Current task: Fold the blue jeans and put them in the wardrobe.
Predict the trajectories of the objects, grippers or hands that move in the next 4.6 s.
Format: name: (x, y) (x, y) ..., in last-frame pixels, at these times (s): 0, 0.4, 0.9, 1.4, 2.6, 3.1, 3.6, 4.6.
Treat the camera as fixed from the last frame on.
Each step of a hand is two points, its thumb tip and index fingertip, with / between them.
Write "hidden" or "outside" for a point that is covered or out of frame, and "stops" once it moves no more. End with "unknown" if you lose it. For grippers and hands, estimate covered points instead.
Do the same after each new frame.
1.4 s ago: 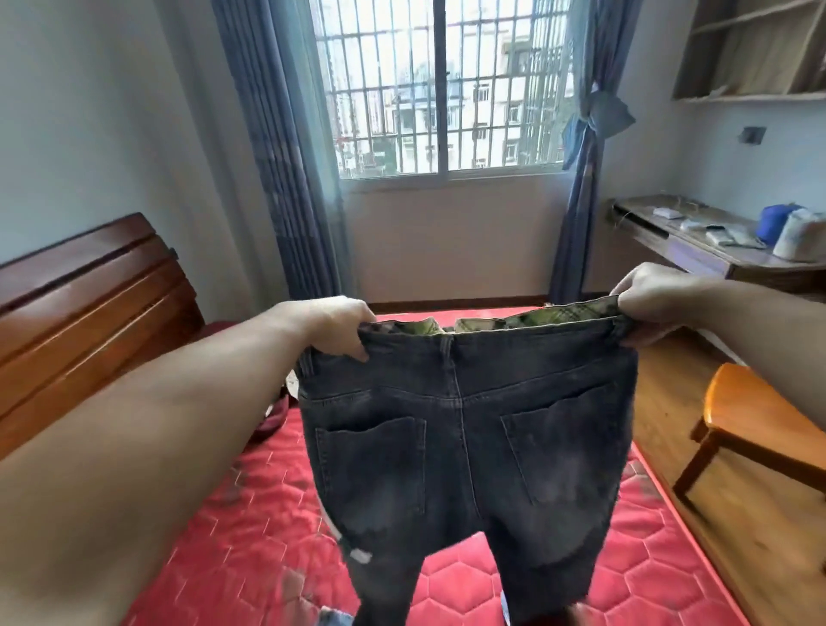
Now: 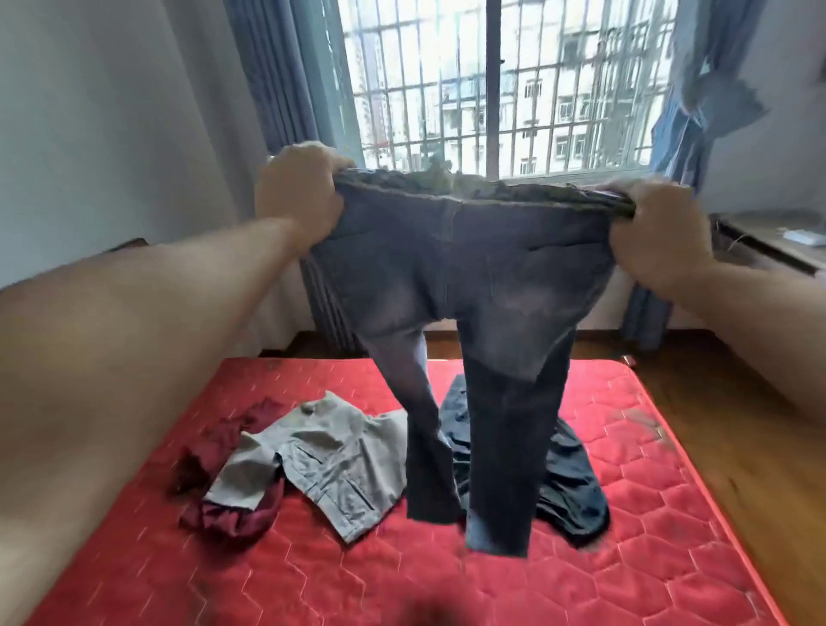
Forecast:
blue jeans: (471, 297) (482, 466) outside outside outside outside outside outside
left hand: (333, 193)/(350, 178) (350, 438)/(375, 430) outside outside outside/(499, 611) outside/(500, 606) outside/(501, 599) outside
right hand: (622, 216)/(593, 191) (605, 500)/(587, 474) outside outside (538, 614)/(538, 616) (533, 514)/(540, 526) (526, 509)/(526, 510) outside

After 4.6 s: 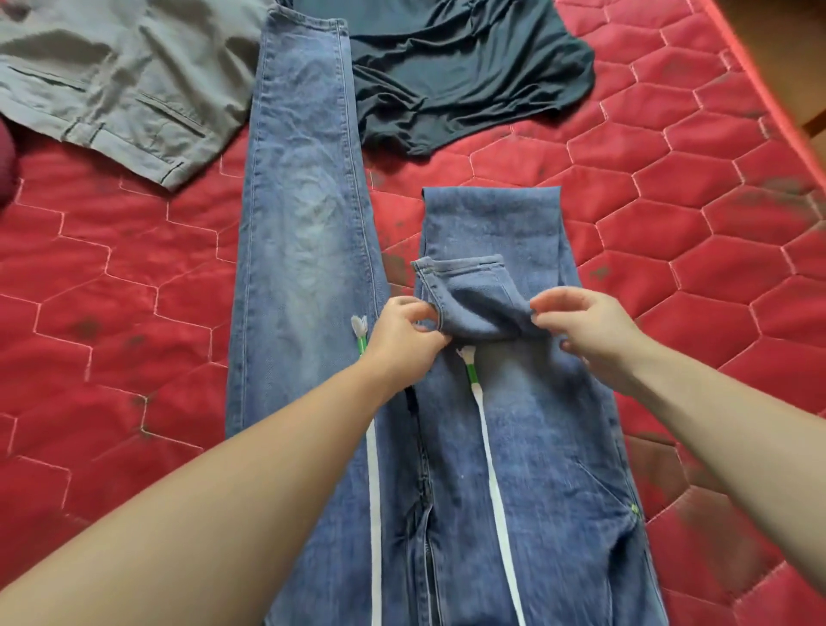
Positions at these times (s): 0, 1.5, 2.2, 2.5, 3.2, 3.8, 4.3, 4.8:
blue jeans: (432, 400) (381, 328) (350, 265) (355, 290) (397, 446) (391, 401) (392, 359) (387, 338)
left hand: (445, 335)/(445, 335) (328, 260)/(326, 228) (320, 250)/(320, 223) (317, 247)/(315, 217) (291, 366)/(296, 369) (272, 351)/(275, 347) (248, 235)/(243, 256) (254, 208)/(235, 200)
right hand: (533, 324)/(531, 306) (364, 241)/(366, 217) (307, 73)/(315, 67) (261, 100)/(267, 92) (373, 382)/(347, 375) (341, 335)/(360, 336) (339, 204)/(338, 210) (344, 206)/(369, 197)

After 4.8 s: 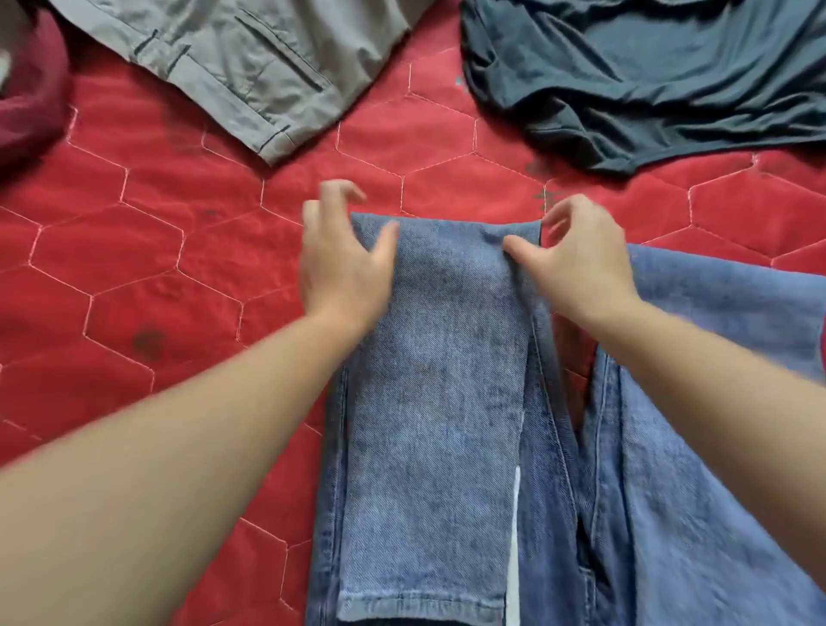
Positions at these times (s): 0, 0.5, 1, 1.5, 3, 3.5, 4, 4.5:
blue jeans: (549, 452) (546, 517) (585, 594) outside (574, 383) (572, 375) (594, 378) (589, 387)
left hand: (390, 223)/(365, 205) (452, 393)/(457, 340) outside/(459, 619) outside (460, 231)/(453, 232) (544, 329)/(526, 266) (550, 461)/(531, 391) (665, 577)/(635, 474)
right hand: (509, 238)/(541, 229) (465, 378)/(478, 313) outside/(499, 588) outside (714, 266)/(715, 263) (600, 321)/(609, 262) (569, 483)/(575, 406) (746, 523)/(809, 474)

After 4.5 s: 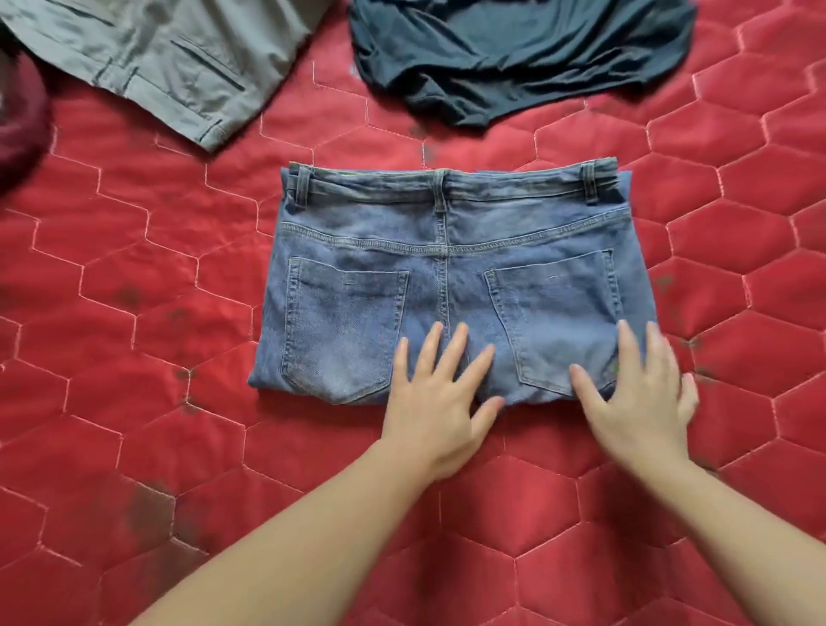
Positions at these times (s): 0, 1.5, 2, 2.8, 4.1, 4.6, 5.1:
blue jeans: (454, 284) (359, 284) (360, 284) (368, 280) (346, 370) (337, 322) (362, 300)
left hand: (499, 397)/(489, 340) (295, 302)/(284, 281) (295, 310)/(262, 258) (289, 319)/(263, 312) (240, 400)/(263, 400) (254, 358)/(253, 325) (286, 261)/(280, 309)
right hand: (572, 366)/(620, 327) (325, 259)/(324, 211) (285, 228)/(289, 180) (402, 316)/(451, 293) (412, 449)/(412, 416) (412, 310)/(403, 299) (428, 259)/(445, 285)

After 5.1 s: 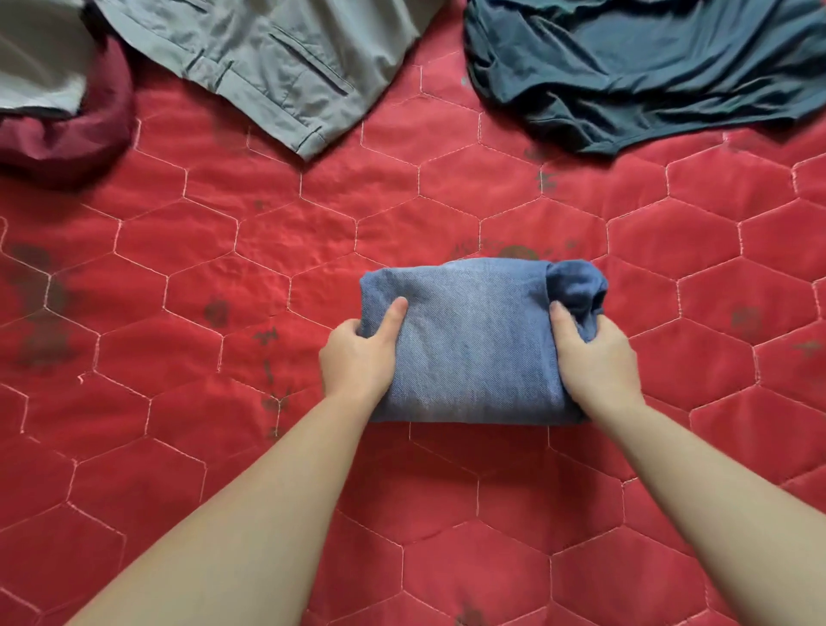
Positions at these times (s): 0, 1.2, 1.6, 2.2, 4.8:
blue jeans: (475, 342) (481, 471) hidden hidden hidden
left hand: (399, 295)/(381, 342) (403, 421)/(409, 461) unknown
right hand: (554, 304)/(563, 331) (542, 405)/(534, 450) unknown

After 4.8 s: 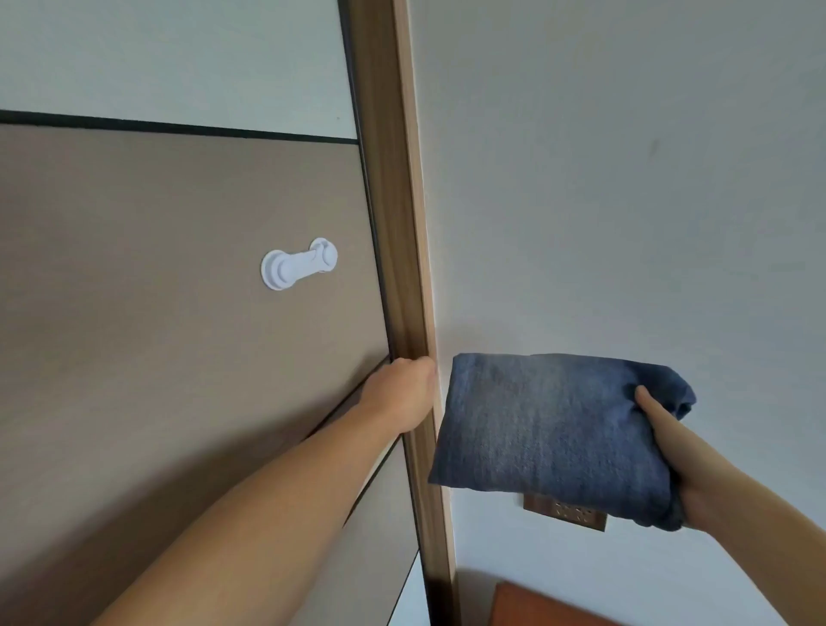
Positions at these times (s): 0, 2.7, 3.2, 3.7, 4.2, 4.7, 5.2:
blue jeans: (558, 432) outside outside (180, 549) (93, 547) (98, 543) (90, 539)
left hand: (431, 373)/(429, 384) outside outside (87, 591)/(96, 617) outside outside outside
right hand: (631, 386)/(607, 418) (367, 577)/outside (336, 517)/(315, 564) (265, 445)/(254, 483) (154, 468)/(171, 474) (158, 472)/(152, 460) (155, 447)/(164, 455)

